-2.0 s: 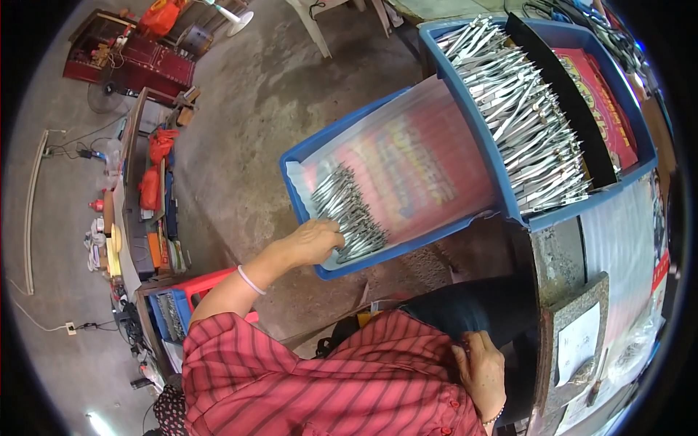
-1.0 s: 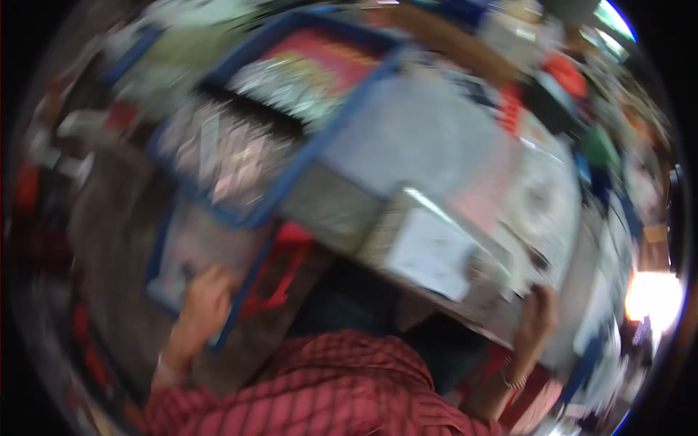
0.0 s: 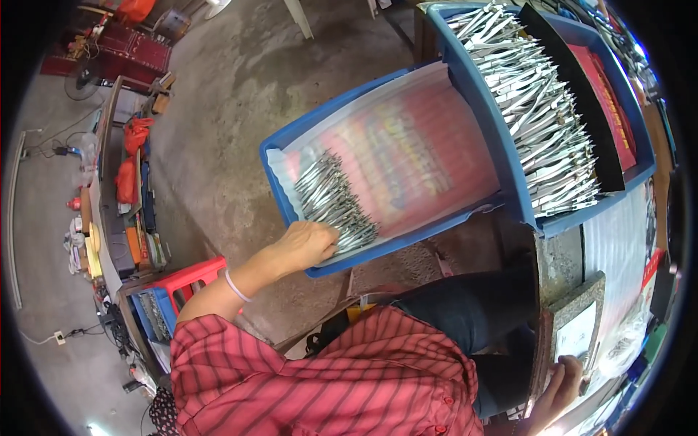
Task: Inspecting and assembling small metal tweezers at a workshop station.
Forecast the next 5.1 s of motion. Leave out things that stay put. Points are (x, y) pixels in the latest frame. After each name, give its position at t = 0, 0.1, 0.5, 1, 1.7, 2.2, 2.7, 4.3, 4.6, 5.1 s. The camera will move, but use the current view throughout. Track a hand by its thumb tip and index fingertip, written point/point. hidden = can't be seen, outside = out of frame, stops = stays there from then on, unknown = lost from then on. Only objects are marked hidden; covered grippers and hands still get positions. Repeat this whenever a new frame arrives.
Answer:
small thin-handled hammer: (593, 373) (593, 373) (593, 373) (593, 373) (595, 372) (590, 394) (581, 422) (562, 423) (561, 427) (561, 421)
left hand: (331, 246)/(326, 244) (325, 247)/(322, 246) (323, 239)/(320, 237) (334, 230)/(332, 227) (357, 217)/(363, 209) (362, 210)/(384, 208) (390, 215)/(407, 220) (446, 310)/(449, 303) (410, 251)/(415, 241) (449, 274)/(458, 268)
right hand: (562, 364)/(566, 357) (561, 366)/(559, 358) (561, 404)/(567, 396) (562, 406)/(566, 399) (579, 392)/(590, 378) (583, 396)/(587, 395) (579, 407)/(573, 404) (548, 398)/(543, 397) (559, 400)/(553, 395) (556, 398)/(552, 396)

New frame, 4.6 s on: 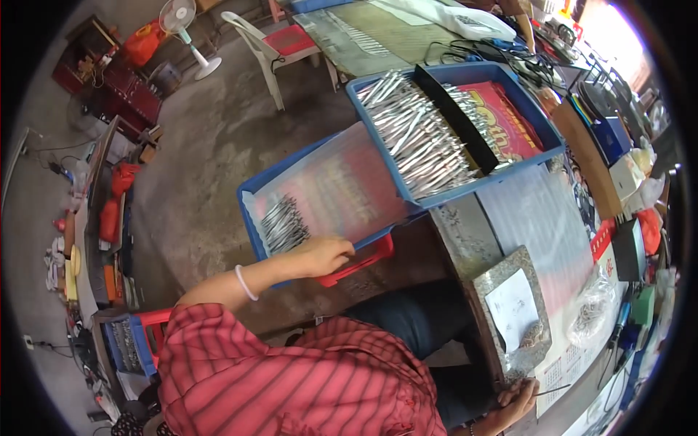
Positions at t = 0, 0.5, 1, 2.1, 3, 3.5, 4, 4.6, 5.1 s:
white paper sheet: (511, 310) (511, 310) (511, 310) (506, 314) (330, 220) (331, 242) (323, 243) (305, 219) (300, 202)
small bag of metal pins: (531, 336) (531, 336) (531, 336) (538, 334) (527, 354) stops
small thin-handled hammer: (540, 393) (531, 387) (550, 373) hidden (560, 346) (560, 343) stops
left hand: (347, 260)/(351, 254) (377, 271)/(384, 265) (420, 317)/(436, 318) (508, 287)/(517, 280) (314, 205)/(326, 203) (310, 236)/(324, 238) (311, 236)/(321, 239) (287, 205)/(299, 208) (285, 195)/(294, 194)
right hand: (533, 379)/(524, 378) (528, 378)/(522, 377) (538, 368)/(535, 362) (530, 342)/(537, 333) (549, 349)/(546, 342) (545, 349)/(544, 343) (545, 348)/(543, 342) stops

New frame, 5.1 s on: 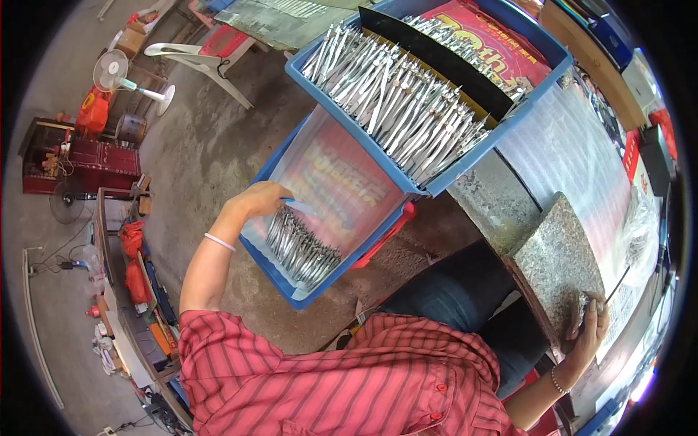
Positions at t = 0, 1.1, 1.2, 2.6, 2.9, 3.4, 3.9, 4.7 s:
white paper sheet: (299, 206) (553, 291) (557, 291) (570, 283) stops
small bag of metal pins: (579, 314) (580, 365) (580, 362) (593, 310) stops
small thin-handled hammer: (611, 295) (601, 364) (602, 360) (606, 334) (595, 345) (597, 342) (598, 343) (620, 351)
left hand: (280, 205)/(290, 199) (556, 281)/(563, 269) (559, 281)/(568, 269) (530, 281)/(554, 275) (505, 273)/(533, 269) (463, 25)/(461, 23) (391, 43)/(385, 36) (442, 1)/(445, 2)
right hand: (597, 301)/(591, 294) (582, 358)/(588, 352) (582, 355)/(588, 348) (588, 329)/(600, 322) (580, 340)/(584, 334) (583, 335)/(580, 333) (584, 334)/(579, 333) (607, 337)/(605, 338)

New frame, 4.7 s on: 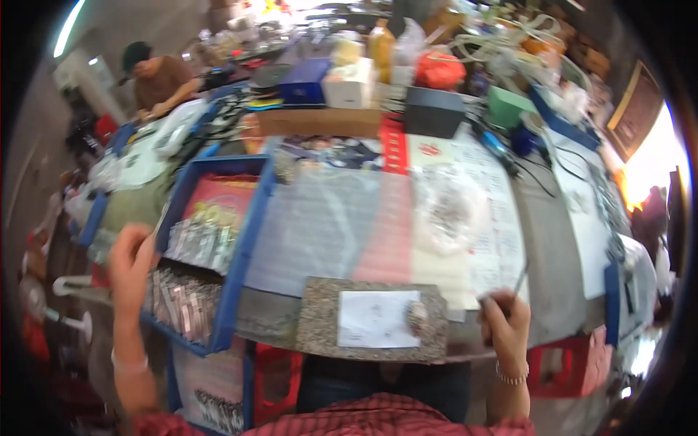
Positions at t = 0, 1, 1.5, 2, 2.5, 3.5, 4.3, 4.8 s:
small thin-handled hammer: (516, 290) (460, 207) (445, 330) (432, 354) (430, 373) (381, 421) (430, 364) (427, 339)
metal tweezers: (159, 221) (331, 385) (385, 364) (390, 393) (378, 387) (362, 372) (380, 358) (368, 326)
small flat metal strip: hidden hidden (407, 355) (403, 376) (404, 376) (367, 376) hidden hidden
left hand: (152, 241)/(153, 241) (322, 383)/(326, 376) (382, 349)/(391, 343) (383, 359)/(391, 361) (360, 366)/(377, 362) (355, 366)/(368, 364) (357, 358)/(357, 349) (354, 329)/(354, 322)
right hand: (482, 302)/(481, 306) (466, 232)/(471, 228) (417, 363)/(421, 356) (401, 373)/(397, 360) (398, 382)/(395, 369) (381, 395)/(371, 378) (408, 367)/(406, 347) (420, 334)/(406, 320)

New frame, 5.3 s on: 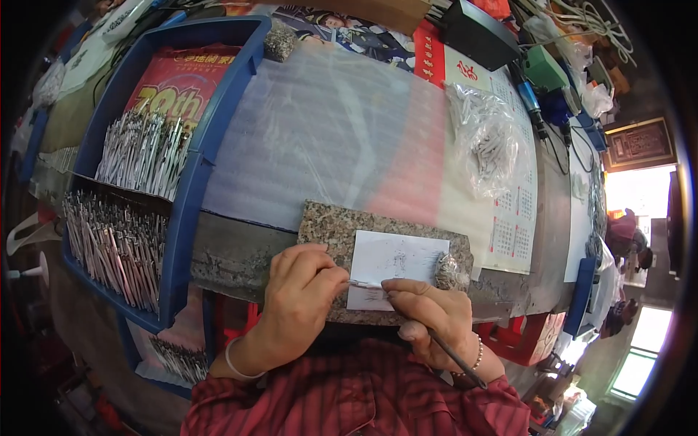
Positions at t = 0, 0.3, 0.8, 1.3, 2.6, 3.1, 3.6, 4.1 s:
small thin-handled hammer: (449, 351) (421, 338) (424, 294) (477, 309) (454, 316) (455, 320) (454, 330) (457, 311)
metal tweezers: (369, 286) (354, 277) (362, 279) (389, 286) (355, 270) (287, 165) (296, 154) (296, 154)
left hand: (342, 287)/(346, 277) (338, 284)/(345, 273) (339, 282)/(343, 272) (339, 280)/(341, 274) (293, 292)/(284, 294) (248, 191)/(243, 192) (280, 214)/(271, 219) outside/(583, 418)
right hand: (387, 327)/(396, 299) (367, 320)/(374, 293) (384, 294)/(383, 277) (453, 299)/(433, 288) (430, 319)/(421, 321) (428, 318)/(421, 320) (427, 330)/(425, 329) (419, 308)/(414, 314)

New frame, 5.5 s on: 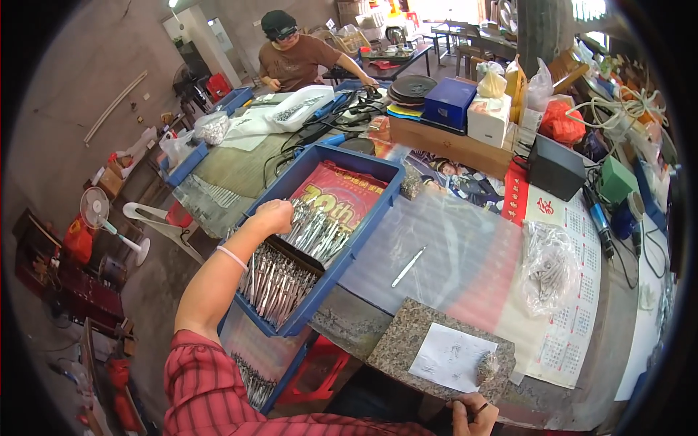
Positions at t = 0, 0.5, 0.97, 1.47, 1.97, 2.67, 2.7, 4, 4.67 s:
small thin-handled hammer: (478, 412) (475, 411) (480, 417) hidden hidden (538, 265) (535, 263) (552, 268) (473, 395)
metal tweezers: hidden (270, 177) (403, 372) (431, 411) (420, 403) (382, 404) (381, 404) (400, 414) (443, 403)
left hand: (285, 227)/(287, 222) (271, 192)/(265, 190) (388, 381)/(392, 368) (424, 412)/(430, 407) (409, 406)/(411, 398) (376, 404)/(389, 399) (376, 403)/(388, 400) (400, 406)/(408, 402) (446, 410)/(451, 406)
right hand: (459, 402)/(458, 402) (457, 403)/(458, 403) (462, 416)/(464, 414) outside outside (541, 283)/(543, 279) (541, 282)/(543, 278) (550, 290)/(553, 290) (453, 426)/(450, 424)

